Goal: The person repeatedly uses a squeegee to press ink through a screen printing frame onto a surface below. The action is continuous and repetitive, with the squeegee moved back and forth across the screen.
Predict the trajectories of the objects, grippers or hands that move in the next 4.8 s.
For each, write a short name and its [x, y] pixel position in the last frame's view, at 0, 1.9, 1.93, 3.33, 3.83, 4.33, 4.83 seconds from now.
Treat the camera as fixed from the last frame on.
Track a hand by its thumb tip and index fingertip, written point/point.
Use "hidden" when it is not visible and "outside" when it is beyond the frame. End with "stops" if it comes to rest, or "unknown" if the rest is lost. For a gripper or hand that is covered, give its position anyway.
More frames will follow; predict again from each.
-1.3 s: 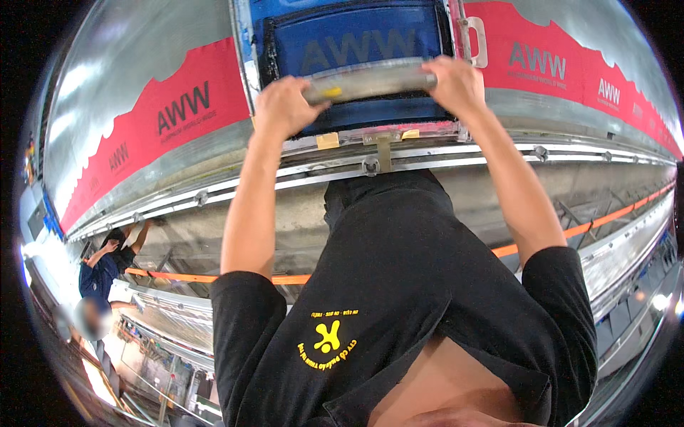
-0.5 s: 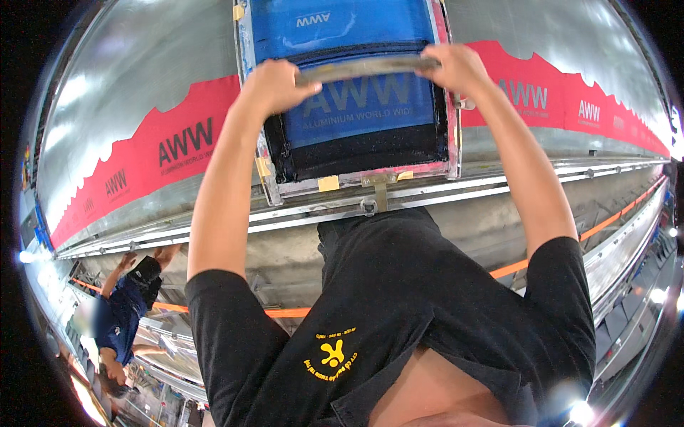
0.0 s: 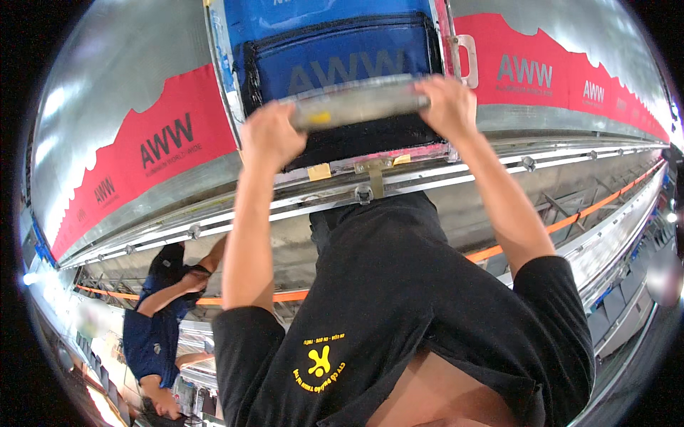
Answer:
metal squeegee: [358, 104] [357, 84] [353, 75] [387, 137] [394, 81] [353, 21] [365, 108]
left hand: [301, 126]/[291, 107] [320, 106]/[284, 97] [317, 97]/[280, 88] [340, 169]/[344, 138] [324, 110]/[333, 82] [300, 49]/[278, 40] [323, 138]/[294, 121]
right hand: [424, 98]/[418, 87] [470, 36]/[473, 44] [478, 33]/[482, 41] [472, 27]/[469, 25] [464, 33]/[467, 28] [435, 9]/outside [426, 110]/[424, 97]

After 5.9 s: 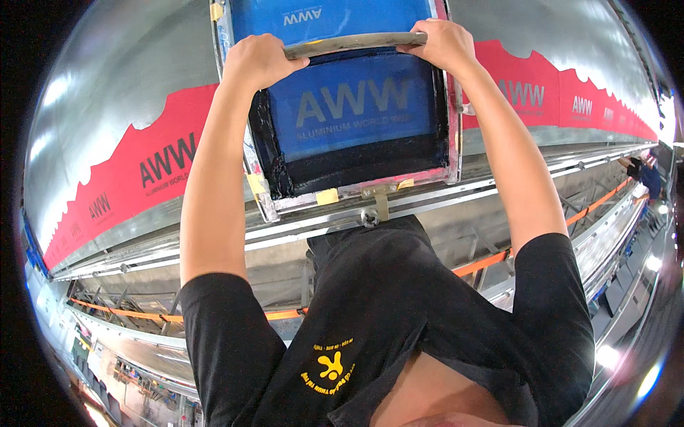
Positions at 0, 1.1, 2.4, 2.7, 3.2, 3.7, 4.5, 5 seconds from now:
metal squeegee: [353, 43] [356, 57] [363, 144] [351, 67] [348, 106] [374, 224] [374, 168] [374, 54]
blue mesh screen printing frame: [340, 66] [340, 66] [340, 66] [340, 66] [336, 81] [352, 106] [345, 82] [345, 75]
left hand: [303, 62]/[274, 59] [307, 77]/[281, 70] [330, 166]/[294, 147] [306, 87]/[277, 75] [307, 126]/[317, 102] [343, 241]/[349, 221] [337, 187]/[346, 161] [323, 76]/[310, 59]
right hand: [401, 45]/[414, 33] [406, 62]/[422, 52] [418, 121]/[424, 111] [482, 64]/[477, 72] [461, 63]/[456, 68] [491, 80]/[485, 78] [468, 75]/[467, 72] [464, 45]/[467, 44]

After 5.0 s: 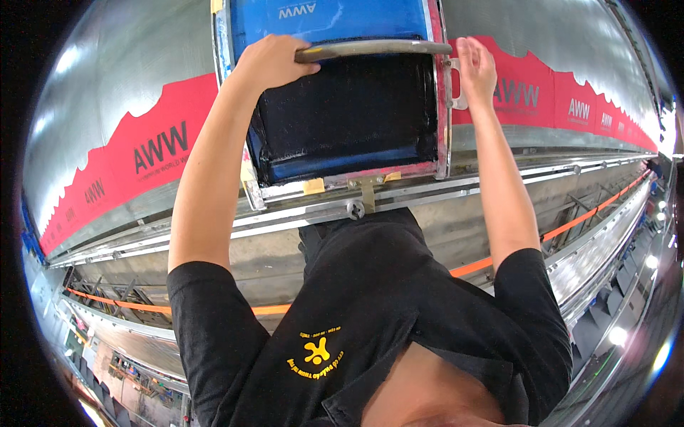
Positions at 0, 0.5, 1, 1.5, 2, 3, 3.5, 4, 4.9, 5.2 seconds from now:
metal squeegee: [363, 49] [347, 107] [343, 168] [362, 150] [348, 53] [352, 51] [372, 176] [370, 139] [334, 60] [340, 98]
left hand: [312, 68]/[302, 53] [308, 134]/[281, 126] [300, 199]/[284, 184] [309, 173]/[287, 155] [298, 73]/[277, 68] [303, 70]/[288, 58] [320, 197]/[306, 183] [341, 163]/[303, 153] [295, 75]/[281, 67] [291, 119]/[307, 97]
right hand: [453, 41]/[459, 42] [434, 105]/[429, 90] [416, 172]/[405, 152] [428, 150]/[426, 139] [399, 60]/[414, 49] [401, 51]/[418, 49] [423, 173]/[432, 164] [409, 152]/[427, 124] [445, 59]/[445, 66] [455, 55]/[451, 62]

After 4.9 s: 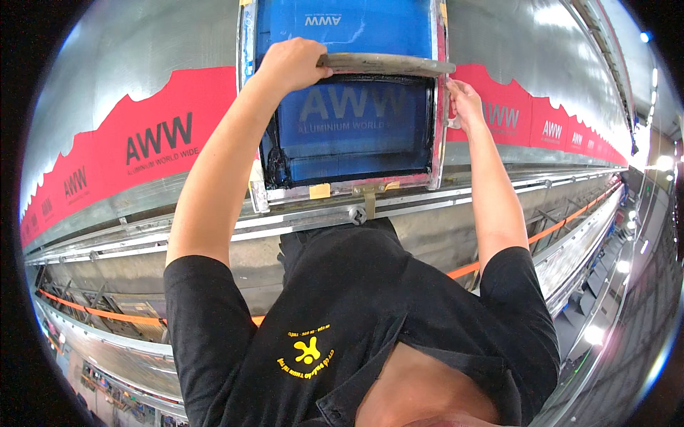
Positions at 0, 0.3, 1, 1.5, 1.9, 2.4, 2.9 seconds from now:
metal squeegee: [369, 64] [371, 100] [388, 192] [379, 171] [392, 66] [382, 57] [385, 174]
blue mesh screen printing frame: [347, 73] [354, 77] [359, 89] [352, 74] [348, 67] [356, 69] [356, 69]
left hand: [330, 71]/[315, 61] [321, 112]/[339, 94] [351, 210]/[356, 178] [336, 189]/[350, 162] [341, 72]/[349, 55] [336, 65]/[311, 54] [338, 195]/[328, 168]
right hand: [452, 77]/[449, 83] [464, 75]/[458, 80] [471, 88]/[466, 87] [463, 81]/[462, 80] [456, 76]/[455, 77] [420, 72]/[428, 60] [434, 177]/[430, 159]

